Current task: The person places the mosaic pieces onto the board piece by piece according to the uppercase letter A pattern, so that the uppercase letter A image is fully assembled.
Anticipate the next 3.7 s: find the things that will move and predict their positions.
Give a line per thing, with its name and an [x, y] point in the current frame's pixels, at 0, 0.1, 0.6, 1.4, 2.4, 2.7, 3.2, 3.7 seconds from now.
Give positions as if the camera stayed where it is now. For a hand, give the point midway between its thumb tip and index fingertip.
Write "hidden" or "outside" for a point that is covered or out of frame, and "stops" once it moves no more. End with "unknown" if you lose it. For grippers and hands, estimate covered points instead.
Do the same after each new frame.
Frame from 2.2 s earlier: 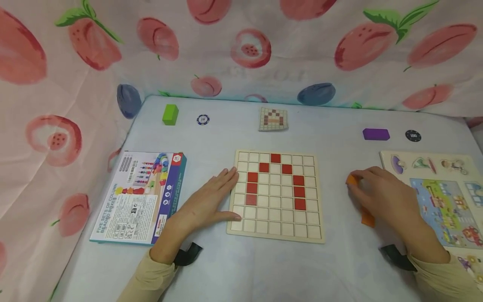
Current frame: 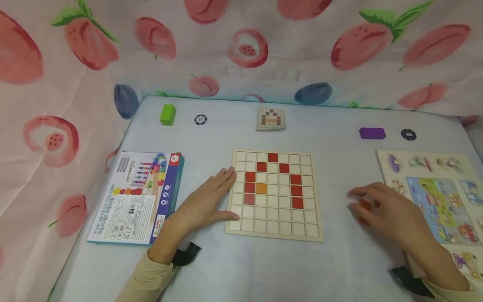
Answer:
orange square mosaic tile: [365, 204] [365, 204] [366, 206] [290, 191] [273, 189] stops
orange square mosaic tile: [363, 220] [363, 220] [363, 220] hidden hidden hidden [366, 217] [348, 209]
right hand: [347, 202] [355, 204] [362, 207] [291, 192] [293, 197] [326, 207] [361, 218] [344, 211]

